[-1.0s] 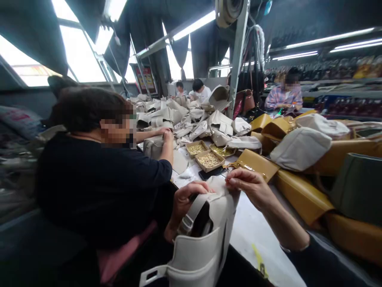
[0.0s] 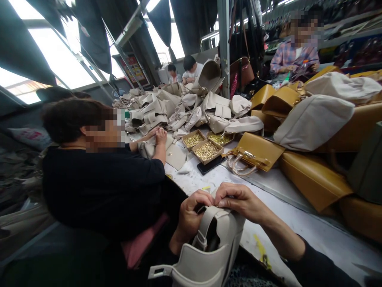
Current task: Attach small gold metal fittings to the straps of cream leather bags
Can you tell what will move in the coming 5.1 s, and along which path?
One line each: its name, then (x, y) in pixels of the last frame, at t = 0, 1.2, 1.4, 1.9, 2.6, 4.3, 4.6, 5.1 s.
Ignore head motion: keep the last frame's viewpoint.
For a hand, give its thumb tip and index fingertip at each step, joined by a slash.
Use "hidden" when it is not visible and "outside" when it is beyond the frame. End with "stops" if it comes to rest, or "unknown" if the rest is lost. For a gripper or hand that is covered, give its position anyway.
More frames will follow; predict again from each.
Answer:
cream leather handbag: (209, 251) (222, 228) (224, 227) (225, 229) (223, 233) (227, 216) (236, 221) (258, 248)
left hand: (216, 210)/(210, 210) (222, 197)/(218, 196) (225, 198)/(220, 197) (225, 198)/(222, 197) (222, 197)/(221, 195) (191, 193)/(191, 191) (208, 225)/(207, 213) (263, 256)/(263, 270)
right hand: (216, 204)/(215, 207) (229, 190)/(226, 195) (230, 190)/(229, 195) (230, 190)/(233, 198) (231, 191)/(230, 198) (263, 221)/(260, 227) (261, 205)/(252, 200) (256, 197)/(245, 177)

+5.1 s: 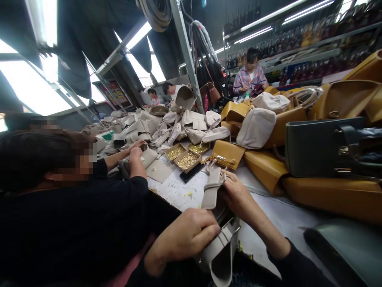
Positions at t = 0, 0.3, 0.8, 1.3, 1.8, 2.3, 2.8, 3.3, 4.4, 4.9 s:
cream leather handbag: (220, 227) (220, 214) (218, 219) (217, 220) (211, 210) (211, 210) (210, 213) (211, 213) (202, 197) (202, 193)
left hand: (218, 227)/(221, 240) (219, 196)/(221, 183) (227, 202)/(236, 199) (227, 197)/(237, 191) (218, 197)/(231, 185) (233, 192)/(233, 198) (242, 195)/(246, 195) (238, 194)/(237, 197) (220, 182)/(220, 189) (197, 170)/(201, 174)
right hand: (223, 190)/(210, 174) (238, 184)/(232, 169) (240, 181)/(236, 176) (238, 177)/(233, 173) (237, 174)/(231, 173) (230, 178)/(225, 175) (230, 181)/(227, 175) (231, 180)/(227, 177) (223, 195)/(217, 178) (205, 152)/(206, 154)

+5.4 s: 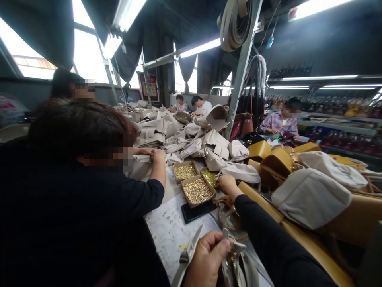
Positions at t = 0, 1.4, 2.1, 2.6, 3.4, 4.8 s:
cream leather handbag: (224, 265) outside outside outside outside outside
small gold metal fitting: hidden (262, 258) (273, 278) (271, 275) (265, 271) hidden
left hand: (231, 239)/(233, 246) (250, 264)/(250, 265) (260, 272)/(260, 266) (265, 274)/(267, 270) (259, 273)/(264, 270) (264, 283)/outside
right hand: (217, 184)/(219, 180) (273, 261)/(268, 263) (283, 285)/outside (281, 280)/(273, 284) (280, 281)/(272, 285) (275, 278)/outside

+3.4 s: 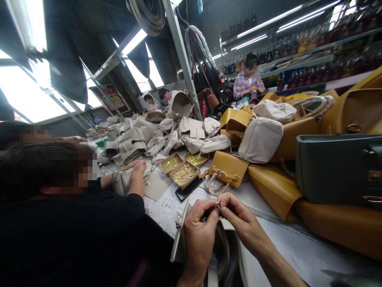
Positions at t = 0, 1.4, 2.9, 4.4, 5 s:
cream leather handbag: (214, 250) (215, 251) (216, 254) (218, 256) (212, 258)
left hand: (217, 209)/(219, 205) (217, 212)/(224, 211) (216, 206)/(213, 205) (219, 210)/(218, 210) (202, 212)/(205, 200)

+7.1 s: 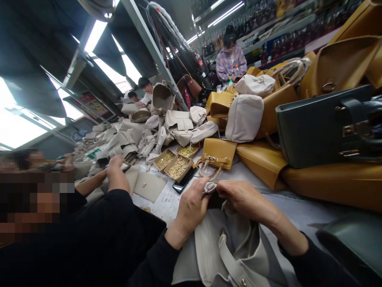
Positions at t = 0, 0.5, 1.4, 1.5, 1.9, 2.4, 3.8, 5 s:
left hand: (206, 195)/(210, 180) (212, 189)/(217, 175) (213, 182)/(213, 180) (212, 182)/(212, 181) (210, 186)/(212, 185) (210, 189)/(212, 187) (211, 187)/(212, 185) (213, 190)/(213, 181)
right hand: (224, 195)/(220, 199) (223, 191)/(222, 195) (221, 192)/(218, 197) (220, 194)/(217, 199) (218, 195)/(215, 200) (216, 192)/(214, 196) (214, 188)/(217, 186) (219, 186)/(216, 184)

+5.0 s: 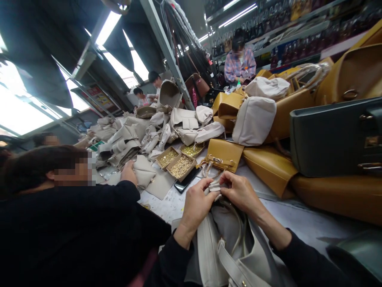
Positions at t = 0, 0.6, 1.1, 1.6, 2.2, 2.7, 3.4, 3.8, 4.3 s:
cream leather handbag: (226, 243) (225, 239) (227, 241) (226, 240) (227, 239) (227, 239) (220, 242) (220, 241) (214, 239)
left hand: (218, 192)/(217, 183) (214, 189)/(217, 183) (213, 192)/(223, 187) (215, 182)/(208, 180) (212, 187)/(211, 180) (212, 188)/(211, 180) (210, 188)/(208, 179) (213, 182)/(208, 180) (213, 184)/(208, 181)
right hand: (223, 189)/(220, 186) (222, 185)/(216, 182) (221, 189)/(227, 183) (216, 188)/(214, 180) (218, 185)/(214, 182) (217, 184)/(215, 183) (217, 189)/(214, 190) (216, 190)/(213, 191) (213, 191)/(210, 194)

